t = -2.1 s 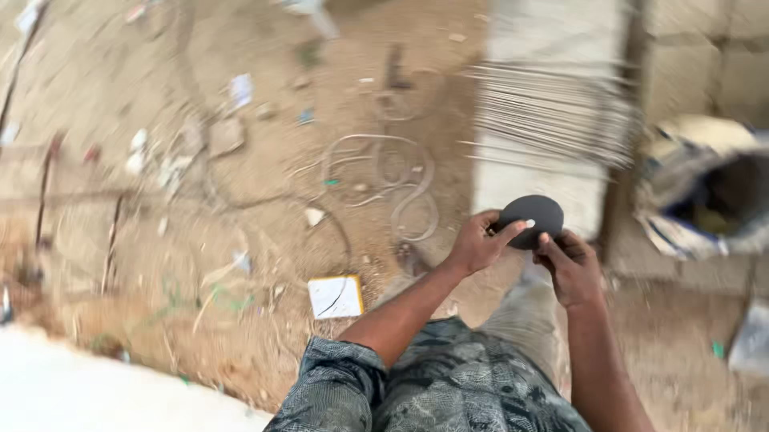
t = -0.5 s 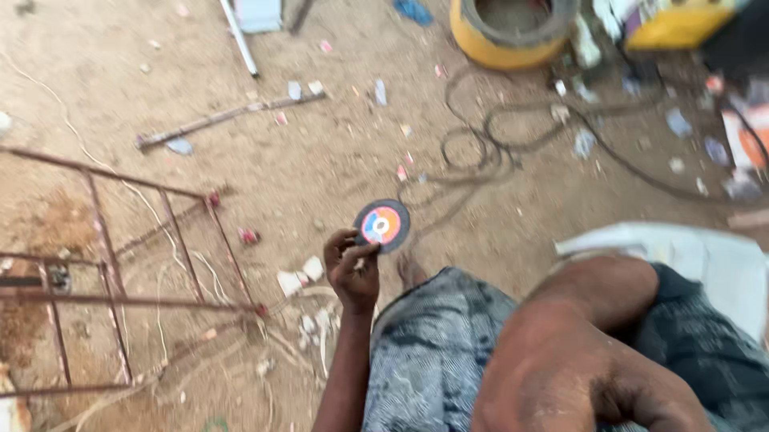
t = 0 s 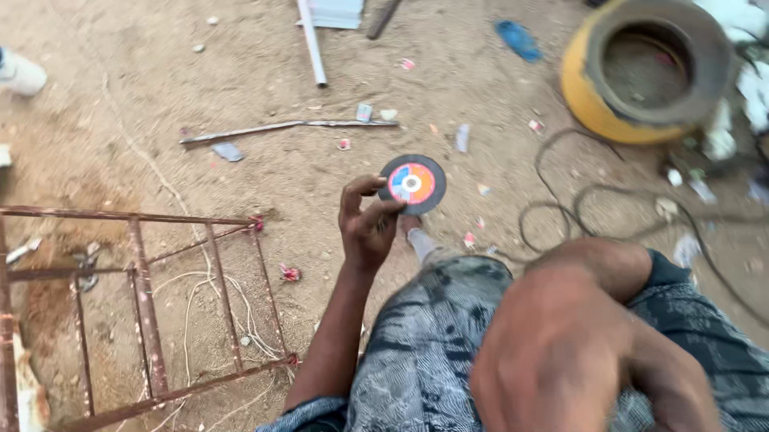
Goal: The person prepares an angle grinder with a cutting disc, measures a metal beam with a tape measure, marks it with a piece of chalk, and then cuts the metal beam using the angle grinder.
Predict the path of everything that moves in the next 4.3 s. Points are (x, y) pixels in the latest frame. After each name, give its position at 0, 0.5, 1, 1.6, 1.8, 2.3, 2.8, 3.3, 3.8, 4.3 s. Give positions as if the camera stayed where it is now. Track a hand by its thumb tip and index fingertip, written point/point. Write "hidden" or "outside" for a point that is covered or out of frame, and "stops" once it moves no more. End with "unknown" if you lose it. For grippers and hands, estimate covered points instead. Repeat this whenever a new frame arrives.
large black cutting disc: (412, 184) (169, 39) outside outside outside outside outside outside outside outside
left hand: (396, 208)/(396, 204) (163, 38)/(152, 37) outside outside outside outside outside outside outside outside
right hand: outside/(491, 396) (175, 15)/outside outside outside outside outside outside outside outside outside

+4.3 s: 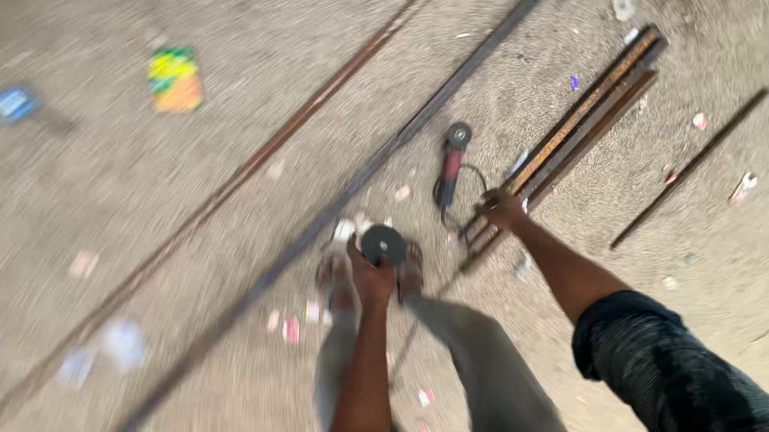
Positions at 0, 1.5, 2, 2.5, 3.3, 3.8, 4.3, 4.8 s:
large black cutting disc: (382, 246) (415, 193) stops
red and black angle grinder: (452, 164) (436, 223) (436, 228) (440, 230) stops
small worn cutting disc: (459, 133) hidden hidden hidden (449, 193) (454, 202) stops
left hand: (385, 258)/(351, 235) (450, 212)/(430, 190) (452, 211)/(438, 196) (455, 217)/(435, 195) (447, 214)/(434, 191) (450, 223)/(447, 198) (448, 219)/(442, 197) (419, 211)/(417, 172)
right hand: (472, 207)/(482, 196) (448, 175)/(449, 179) (456, 169)/(454, 180) (453, 175)/(449, 180) (466, 184)/(458, 186) (457, 209)/(464, 199) (447, 207)/(461, 193) (450, 208)/(458, 194)

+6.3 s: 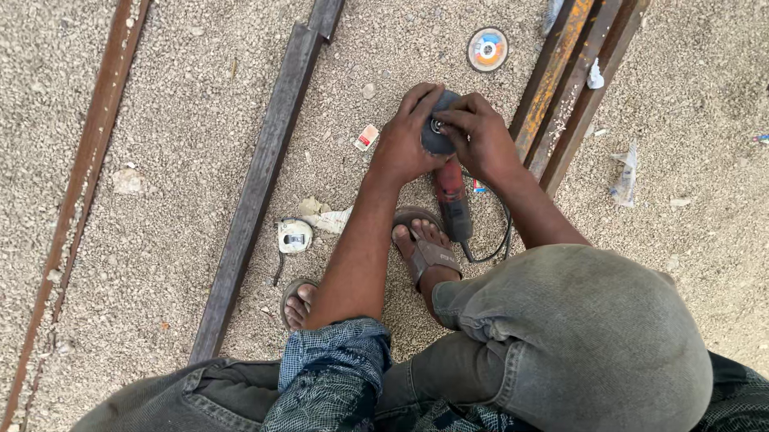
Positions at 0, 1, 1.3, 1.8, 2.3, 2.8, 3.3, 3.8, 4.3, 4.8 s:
grinder lock nut: (437, 125) (436, 124) (440, 124) (441, 123) (446, 134) (454, 137) (449, 130) (443, 123) (446, 115) (446, 116)
right hand: (446, 132)/(438, 115) (442, 135)/(439, 114) (441, 137)/(449, 121) (438, 139)/(447, 112) (472, 123)/(465, 112) (447, 146)/(455, 126) (448, 139)/(439, 113) (436, 142)/(449, 111) (451, 140)/(456, 111) (453, 136)/(459, 103)

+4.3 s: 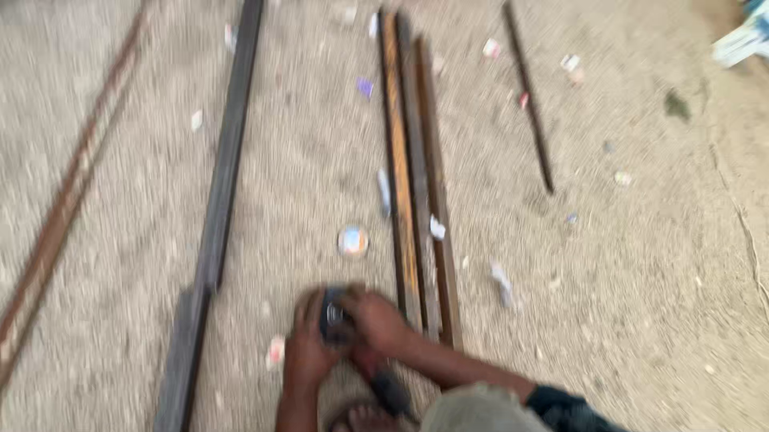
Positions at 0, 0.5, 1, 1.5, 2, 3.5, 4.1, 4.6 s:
large black cutting disc: (335, 314) (334, 317) (334, 319) (322, 326) (335, 314) (331, 320) stops
long dark steel beam with rust patches: (180, 360) (180, 360) (180, 360) (180, 360) (180, 360) (180, 360) (180, 360) (157, 317)
dark square steel tube: (228, 144) (228, 144) (228, 144) (228, 144) (228, 144) (228, 144) (270, 198) (290, 202)
left hand: (350, 345)/(319, 291) (351, 338)/(317, 287) (352, 340)/(318, 284) (354, 346)/(331, 313) (369, 336)/(340, 316) outside outside outside
right hand: (346, 332)/(341, 307) (345, 329)/(337, 302) (350, 332)/(331, 305) (337, 351)/(302, 328) (354, 342)/(317, 310) (251, 230)/(207, 238) (291, 256)/(258, 240) (351, 264)/(353, 237)

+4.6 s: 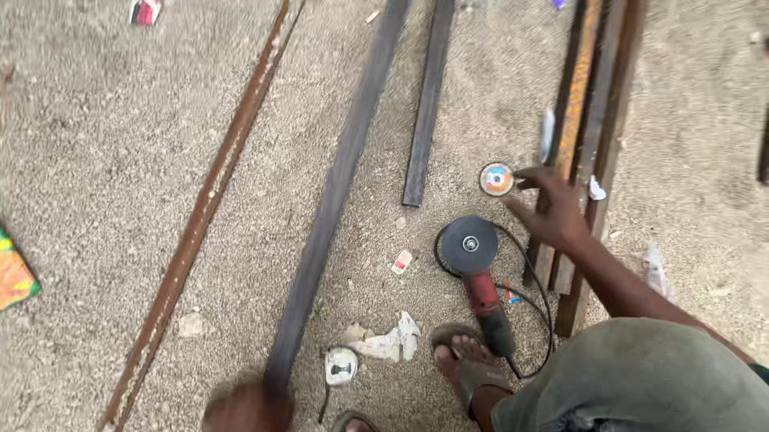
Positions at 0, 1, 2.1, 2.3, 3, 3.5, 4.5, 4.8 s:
long dark steel beam with rust patches: (334, 198) (281, 390) stops
white tape measure: (340, 365) (359, 375) (160, 372) (259, 280) (300, 292) (302, 279) (277, 288) (278, 293)
left hand: (286, 341)/(278, 352) (372, 393)/(360, 348) (152, 386)/(148, 380) (259, 282)/(256, 290) (303, 288)/(302, 286) (307, 274)/(305, 276) (280, 285)/(279, 283) (280, 290)/(276, 289)
right hand: (505, 199)/(515, 171) (385, 345)/(374, 326) (333, 144)/(344, 124) (316, 143)/(331, 133) (384, 36)/(386, 36) (378, 41)/(388, 34) (383, 201)/(379, 197) (374, 196)/(370, 194)

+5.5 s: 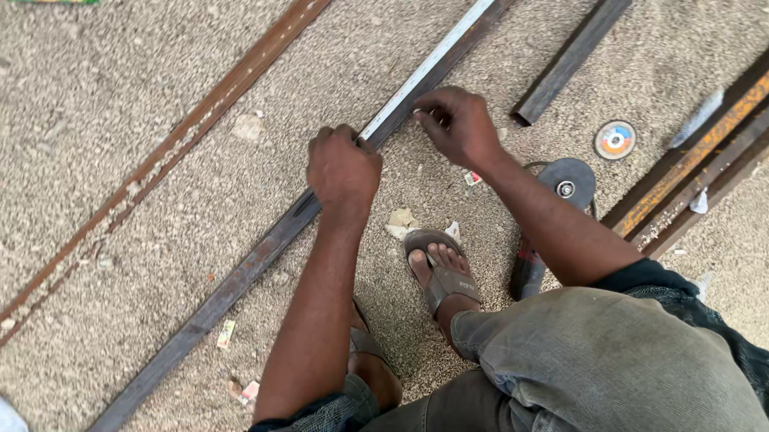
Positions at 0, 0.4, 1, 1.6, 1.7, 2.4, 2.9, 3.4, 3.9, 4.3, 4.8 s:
red and black angle grinder: (531, 254) (531, 254) (531, 254) (531, 254) (531, 254) (531, 254) (531, 254) (531, 254) (533, 252) (532, 245) (537, 233)
white tape measure: (361, 140) (344, 154) (311, 189) (304, 195) (303, 195) (309, 196) (306, 193) (309, 179) (251, 126) (288, 136) (232, 166)
small piece of chalk: (417, 112) (375, 141) (343, 172) (326, 180) (326, 180) (342, 185) hidden hidden hidden hidden hidden
left hand: (361, 144)/(354, 143) (347, 157)/(343, 158) (306, 192)/(310, 190) (301, 199)/(301, 201) (300, 198)/(300, 199) (306, 205)/(304, 204) (297, 199)/(300, 199) (306, 177)/(307, 175) (257, 113)/(237, 130) (294, 137)/(280, 145) (272, 157)/(188, 136)
right hand: (417, 116)/(418, 110) (381, 146)/(378, 138) (346, 174)/(351, 169) (328, 184)/(331, 176) (328, 183)/(330, 175) (344, 187)/(348, 181) (328, 190)/(333, 180) (391, 223)/(395, 210) (533, 238)/(563, 232) (517, 247)/(551, 233) (525, 246)/(544, 239)

